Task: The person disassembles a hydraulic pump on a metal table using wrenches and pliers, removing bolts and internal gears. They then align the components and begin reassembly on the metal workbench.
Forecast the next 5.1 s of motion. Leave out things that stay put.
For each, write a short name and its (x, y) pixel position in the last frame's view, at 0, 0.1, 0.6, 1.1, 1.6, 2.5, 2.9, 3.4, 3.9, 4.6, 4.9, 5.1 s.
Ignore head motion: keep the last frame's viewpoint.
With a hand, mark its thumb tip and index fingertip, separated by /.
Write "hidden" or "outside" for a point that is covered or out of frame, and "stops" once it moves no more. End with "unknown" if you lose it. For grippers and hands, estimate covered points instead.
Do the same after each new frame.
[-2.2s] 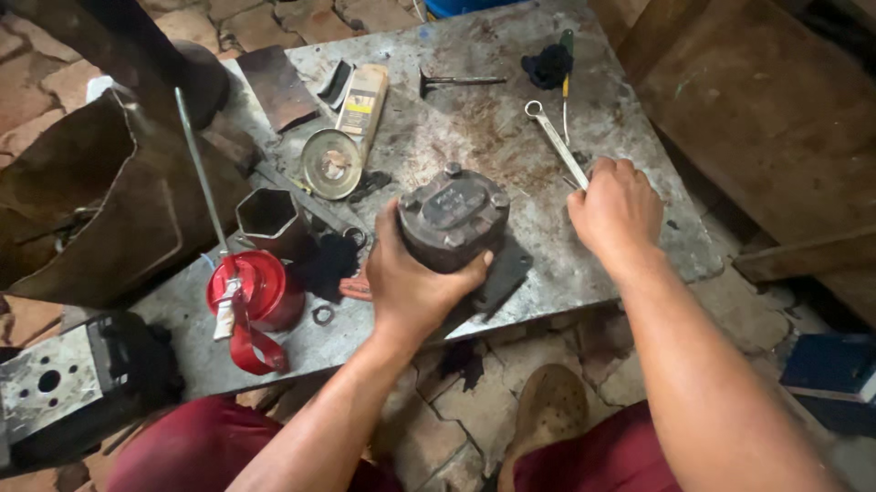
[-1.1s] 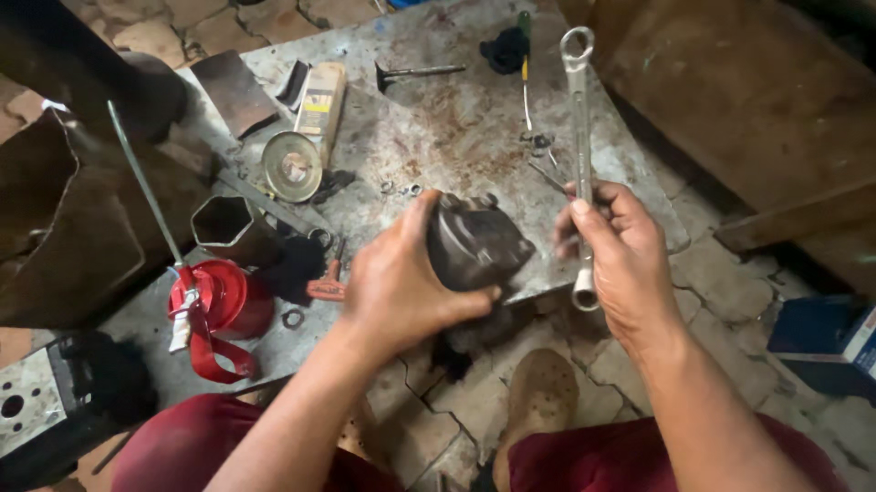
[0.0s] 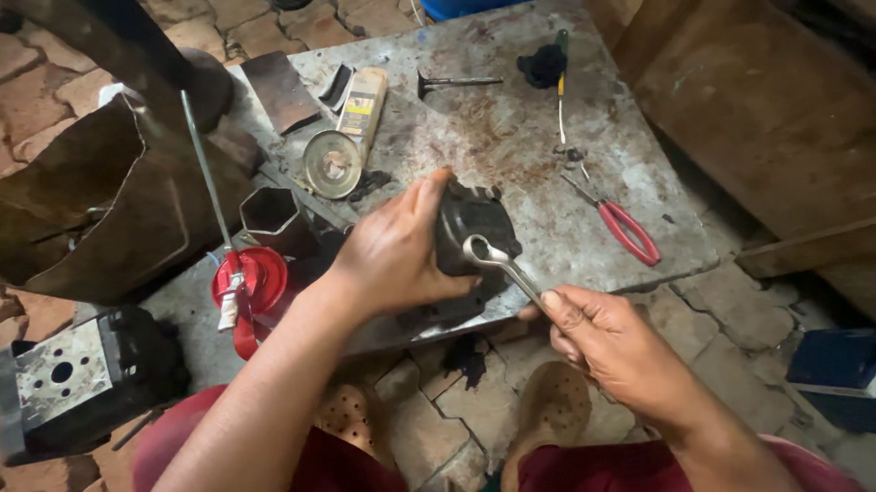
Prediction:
dark metal hydraulic pump: (468, 239) (470, 241) (477, 232) (475, 213) (489, 242) (501, 260) (499, 260) (518, 260) (509, 275) (497, 256) (483, 271) (479, 271)
silver ring wrench: (547, 303) (554, 315) (547, 288) (564, 253) (693, 316) (610, 333) (584, 343) (577, 348) (589, 370) (540, 329) (552, 379) (549, 393)
left hand: (471, 285)/(441, 170) (473, 289)/(450, 169) (479, 274)/(462, 153) (480, 252)/(458, 138) (496, 270)/(495, 172) (517, 283)/(503, 199) (510, 286)/(506, 209) (516, 292)/(516, 212) (501, 289)/(510, 213) (505, 278)/(507, 201) (500, 289)/(494, 232) (501, 289)/(495, 231)
right hand: (550, 302)/(524, 323) (553, 306)/(528, 331) (551, 296)/(551, 299) (567, 262)/(568, 263) (714, 352)/(672, 327) (629, 383)/(622, 319) (583, 396)/(572, 376) (560, 375)/(561, 371) (586, 411)/(577, 368) (530, 366)/(545, 328) (546, 418)/(553, 375) (550, 440)/(554, 386)

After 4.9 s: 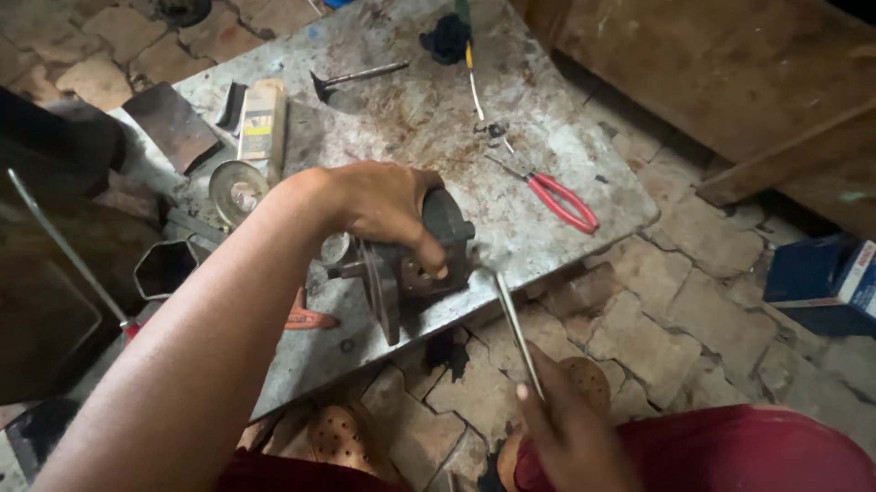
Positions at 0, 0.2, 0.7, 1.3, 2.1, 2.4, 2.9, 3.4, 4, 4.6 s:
dark metal hydraulic pump: (418, 257) (414, 258) (414, 258) (419, 250) (415, 252) (418, 268) (443, 284) (439, 269) stops
silver ring wrench: (521, 348) (519, 364) (516, 348) (529, 350) (551, 318) (508, 353) (570, 304) (653, 154) (606, 249) (589, 294)
left hand: (433, 274)/(427, 211) (433, 274)/(428, 210) (435, 278)/(429, 193) (439, 265)/(424, 187) (436, 270)/(417, 201) (444, 283)/(427, 195) (450, 324)/(453, 220) (415, 279)/(436, 205) (418, 287)/(449, 209) (417, 316)/(441, 216)
right hand: (520, 390)/(524, 343) (527, 413)/(524, 356) (535, 393)/(523, 338) (533, 379)/(535, 338) (562, 341)/(555, 330) (513, 379)/(514, 336) (603, 336)/(558, 304) (619, 131)/(601, 176) (563, 214)/(556, 255) (572, 279)/(548, 291)

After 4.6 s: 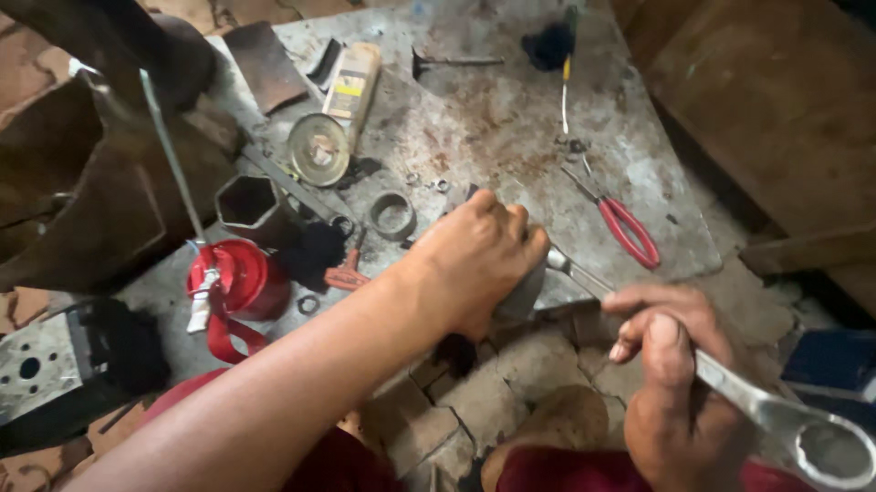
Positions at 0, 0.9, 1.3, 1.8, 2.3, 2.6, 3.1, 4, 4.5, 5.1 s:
dark metal hydraulic pump: (509, 284) (512, 284) (509, 281) (510, 284) (506, 286) (507, 285) (504, 290) (487, 260) (422, 242) (435, 238)
silver ring wrench: (677, 348) (708, 232) (552, 364) (676, 345) (650, 256) (625, 219) (615, 200) (548, 331) (561, 268) (552, 249)
left hand: (470, 322)/(520, 234) (479, 303)/(517, 237) (471, 299)/(514, 235) (479, 302)/(526, 231) (476, 309)/(529, 236) (473, 307)/(529, 236) (469, 312)/(522, 237) (479, 295)/(508, 194) (440, 278)/(394, 179) (460, 268)/(388, 183)
right hand: (666, 329)/(631, 334) (721, 173)/(693, 244) (539, 389)/(554, 380) (655, 333)/(639, 353) (650, 211)/(634, 273) (619, 178)/(608, 227) (617, 153)/(609, 204) (534, 376)/(534, 368) (573, 304)/(553, 276) (446, 319)/(490, 222)

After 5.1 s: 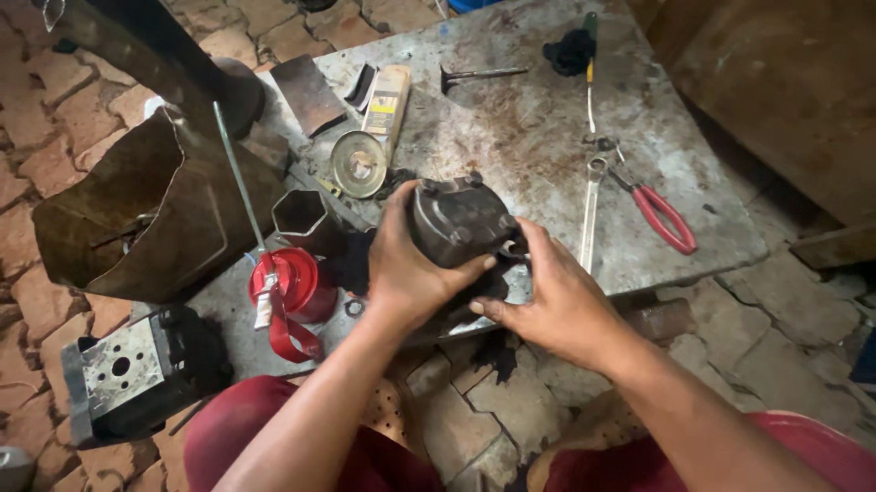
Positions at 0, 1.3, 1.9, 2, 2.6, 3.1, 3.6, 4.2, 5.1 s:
dark metal hydraulic pump: (461, 232) (477, 248) (486, 287) (483, 296) (478, 299) (481, 302) stops
left hand: (487, 260)/(414, 183) (505, 276)/(424, 199) (470, 273)/(483, 224) (473, 261)/(490, 232) (471, 236)/(492, 241) (500, 370)/(440, 244) (503, 357)/(460, 255) stops
right hand: (476, 311)/(515, 215) (466, 306)/(515, 215) (451, 325)/(535, 257) (448, 335)/(524, 267) (445, 351)/(510, 282) (475, 361)/(511, 287) (517, 330)/(526, 301) (521, 332)/(523, 300) (525, 329)/(529, 287)

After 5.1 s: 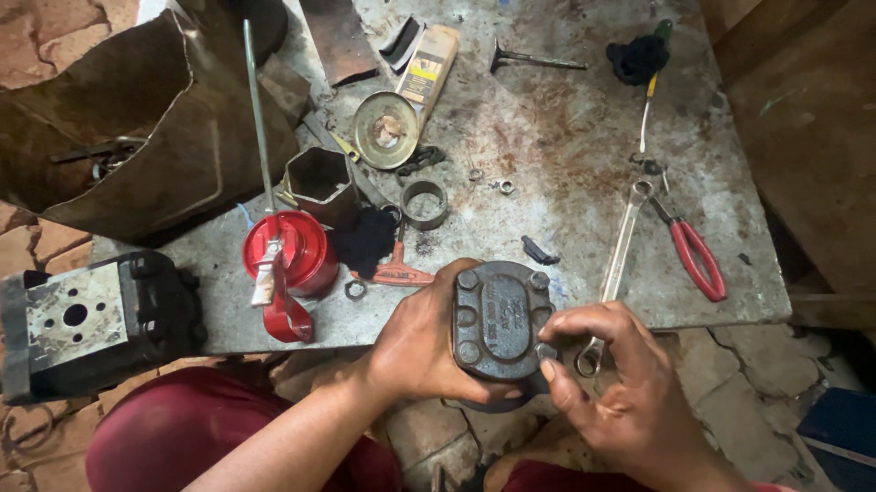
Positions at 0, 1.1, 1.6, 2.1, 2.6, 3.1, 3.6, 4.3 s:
long steel bolt: (546, 353) (545, 353) (552, 358) (550, 359) (552, 357) (553, 361) (549, 360) (581, 342)
right hand: (545, 368)/(562, 325) (539, 377)/(571, 327) (534, 374)/(567, 326) (543, 375)/(557, 338) (541, 363)/(558, 323) (548, 384)/(560, 332) (534, 373)/(564, 338) (585, 357)/(595, 323)

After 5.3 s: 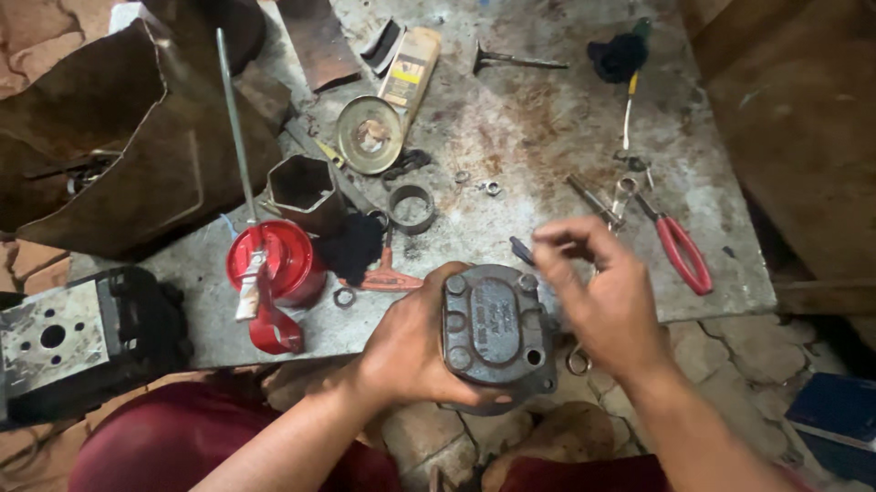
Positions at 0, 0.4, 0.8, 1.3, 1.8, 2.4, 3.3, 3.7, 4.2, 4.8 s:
silver ring wrench: (602, 267) (602, 267) (602, 267) (602, 267) (601, 272) (744, 275) (691, 377) (694, 354) (573, 182) (454, 199)
left hand: (501, 398)/(472, 267) (503, 401)/(478, 271) (501, 401)/(482, 276) (499, 398)/(477, 270) (495, 395)/(475, 269) (494, 397)/(468, 267) (495, 397)/(460, 261) (493, 397)/(458, 260) (500, 403)/(493, 282) (495, 399)/(477, 270)
right hand: (537, 261)/(543, 243) (523, 293)/(542, 276) (522, 293)/(538, 273) (564, 272)/(568, 252) (606, 336)/(581, 294) outside/(856, 290) (773, 391)/(725, 390) (795, 398)/(768, 378) (587, 116)/(580, 125) (436, 206)/(445, 196)

